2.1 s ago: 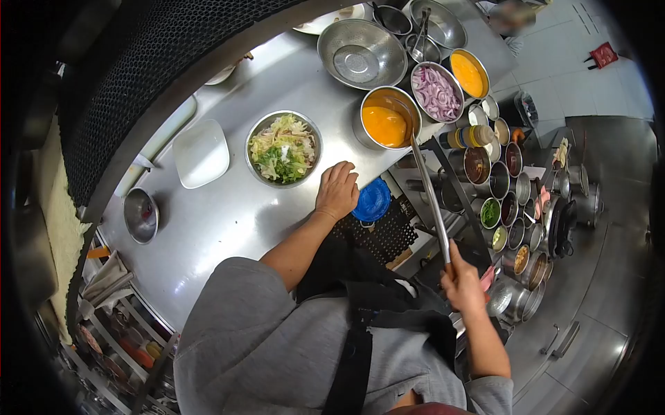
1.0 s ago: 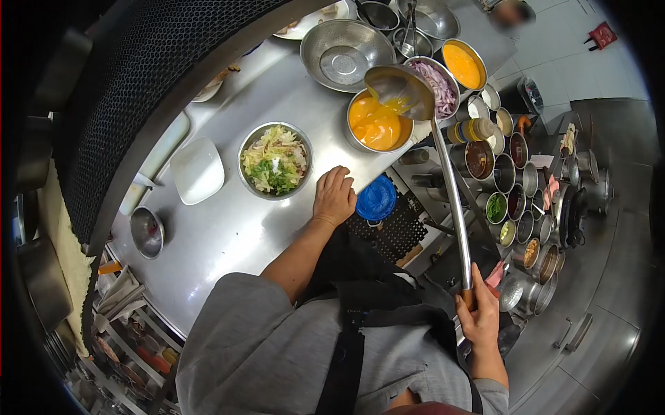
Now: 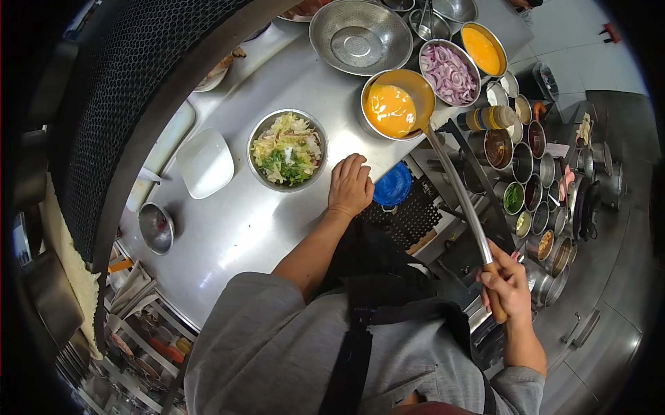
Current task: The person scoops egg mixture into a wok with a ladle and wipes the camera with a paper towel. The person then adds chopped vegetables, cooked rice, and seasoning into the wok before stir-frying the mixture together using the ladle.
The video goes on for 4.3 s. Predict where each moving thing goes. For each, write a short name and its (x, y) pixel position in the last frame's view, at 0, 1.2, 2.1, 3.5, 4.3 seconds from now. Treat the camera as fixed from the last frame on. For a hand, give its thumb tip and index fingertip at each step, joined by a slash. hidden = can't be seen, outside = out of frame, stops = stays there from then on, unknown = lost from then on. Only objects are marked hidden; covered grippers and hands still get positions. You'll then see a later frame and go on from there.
long steel ladle with wooden handle: (447, 164) (472, 162) (448, 170) (495, 157) (507, 230)
right hand: (484, 275)/(485, 240) (487, 299)/(504, 265) (478, 275)/(482, 241) (549, 312)/(536, 268) (511, 314)/(499, 282)

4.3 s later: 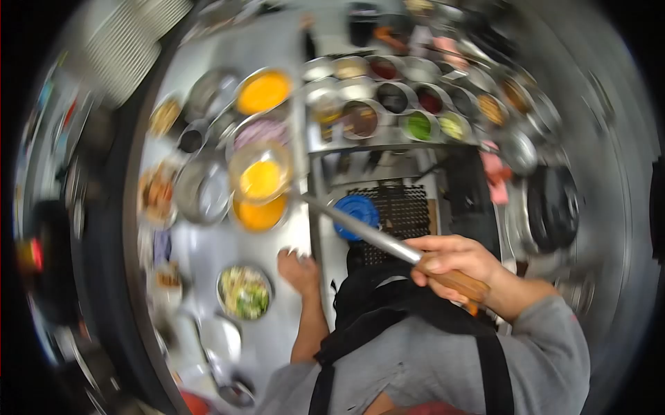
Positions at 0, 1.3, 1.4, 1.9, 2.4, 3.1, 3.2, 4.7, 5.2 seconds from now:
long steel ladle with wooden handle: (343, 219) (590, 249) (597, 247) (630, 240) (626, 240) (572, 244) (572, 248) (562, 244) (568, 245)
left hand: (304, 255)/(296, 250) (416, 235)/(409, 225) (411, 231)/(405, 224) (407, 211)/(400, 205) (394, 213)/(388, 212) (472, 247)/(469, 244) (474, 262)/(472, 260) (408, 229)/(404, 226) (421, 226)/(416, 223)
right hand: (433, 263)/(404, 245) (580, 272)/(583, 268) (586, 274)/(590, 269) (612, 276)/(620, 269) (606, 277)/(614, 271) (552, 280)/(554, 279) (553, 286)/(554, 285) (552, 270)/(553, 265) (551, 271)/(560, 264)

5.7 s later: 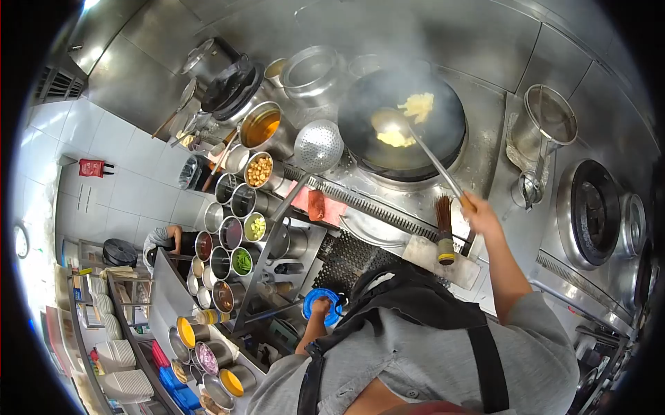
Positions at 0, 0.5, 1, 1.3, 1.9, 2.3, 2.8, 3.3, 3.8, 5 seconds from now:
long steel ladle with wooden handle: (428, 154) (447, 141) (429, 162) (440, 160) (442, 162) (446, 160) (441, 142) (424, 146) (431, 149) (439, 173)
fluffy dark gray towel: hidden hidden hidden hidden hidden hidden hidden hidden (361, 279) (338, 276)
left hand: (332, 298)/(332, 297) (335, 294)/(336, 293) (335, 292)/(333, 292) (342, 271)/(342, 264) unknown
right hand: (463, 204)/(465, 181) (464, 191)/(468, 170) (447, 210)/(443, 213) (466, 207)/(463, 186) (470, 210)/(468, 190) (469, 212)/(470, 192) (458, 180)/(459, 159) (452, 201)/(452, 179) (461, 203)/(460, 183) (395, 305)/(395, 300)

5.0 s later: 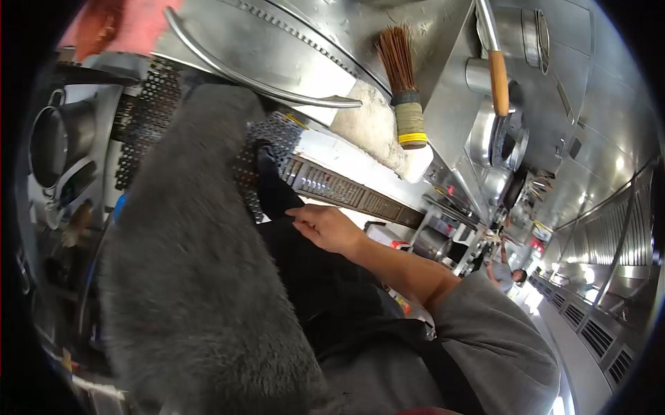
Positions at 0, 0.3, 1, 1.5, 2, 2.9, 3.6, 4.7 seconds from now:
fluffy dark gray towel: (197, 254) (211, 161) (237, 81) (228, 196) (214, 177) hidden hidden (261, 332)
left hand: (208, 380)/(203, 339) (193, 192)/(184, 168) (222, 107)/(215, 100) (206, 299)/(195, 258) (194, 282)/(181, 245) (281, 316)/(282, 309) (293, 319)/(293, 316) (315, 413)/outside
right hand: (297, 223)/(290, 210) (309, 220)/(304, 211) (312, 206)/(308, 199) (318, 204)/(312, 195) (316, 204)/(311, 196) (311, 267)/(297, 258) (235, 275)/(238, 266) (322, 414)/outside

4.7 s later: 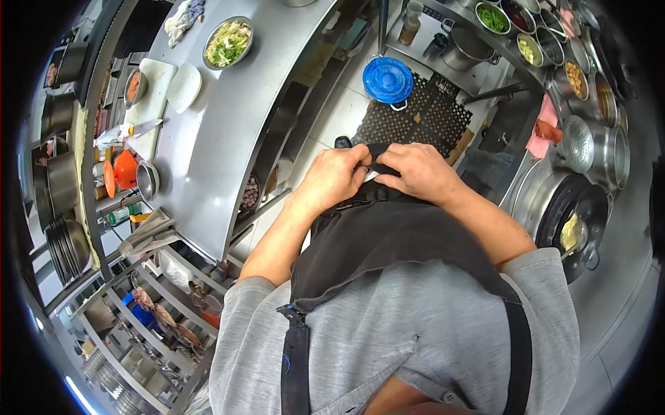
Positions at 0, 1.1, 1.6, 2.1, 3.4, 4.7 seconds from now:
white paper towel: hidden hidden (400, 171) (390, 168) (396, 160) (414, 126)
left hand: (362, 167)/(365, 160) (394, 166)/(390, 163) (385, 164)/(385, 161) (381, 157)/(382, 156) (390, 141)/(389, 141) (368, 75)/(366, 70)
right hand: (385, 175)/(389, 164) (404, 151)/(409, 149) (403, 153)/(402, 147) (404, 160)/(405, 154) (410, 166)/(407, 160) (456, 146)/(455, 90)

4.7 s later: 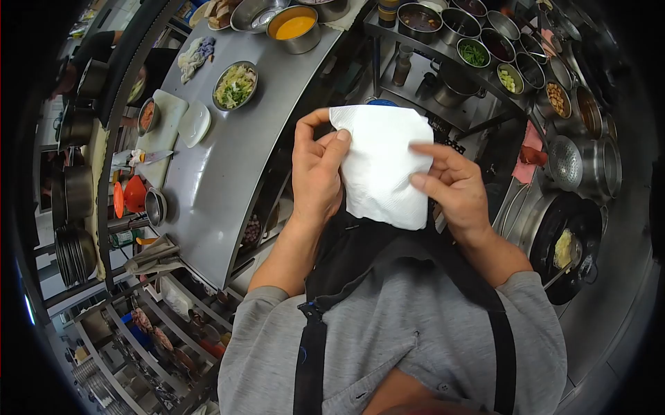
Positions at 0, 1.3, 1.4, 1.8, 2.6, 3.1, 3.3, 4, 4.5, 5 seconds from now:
white paper towel: (382, 164) (504, 355) (514, 331) hidden hidden (408, 214) (408, 189) (427, 167) (464, 115) (452, 227)
left hand: (344, 124)/(344, 120) (274, 302)/(297, 326) (385, 381)/(322, 380) (497, 348)/(454, 352) (476, 322)/(416, 303) (404, 181)/(413, 179) (392, 158)/(405, 148) (420, 177)/(431, 150) (463, 88)/(514, 151) (509, 218)/(528, 180)
right hand: (418, 177)/(417, 131) (447, 202)/(436, 200) (450, 194)/(438, 192) (448, 187)/(437, 187) (442, 178)/(432, 179) (440, 178)/(435, 140) (431, 175)/(423, 142) (438, 191)/(442, 168) (523, 194)/(530, 153) unknown

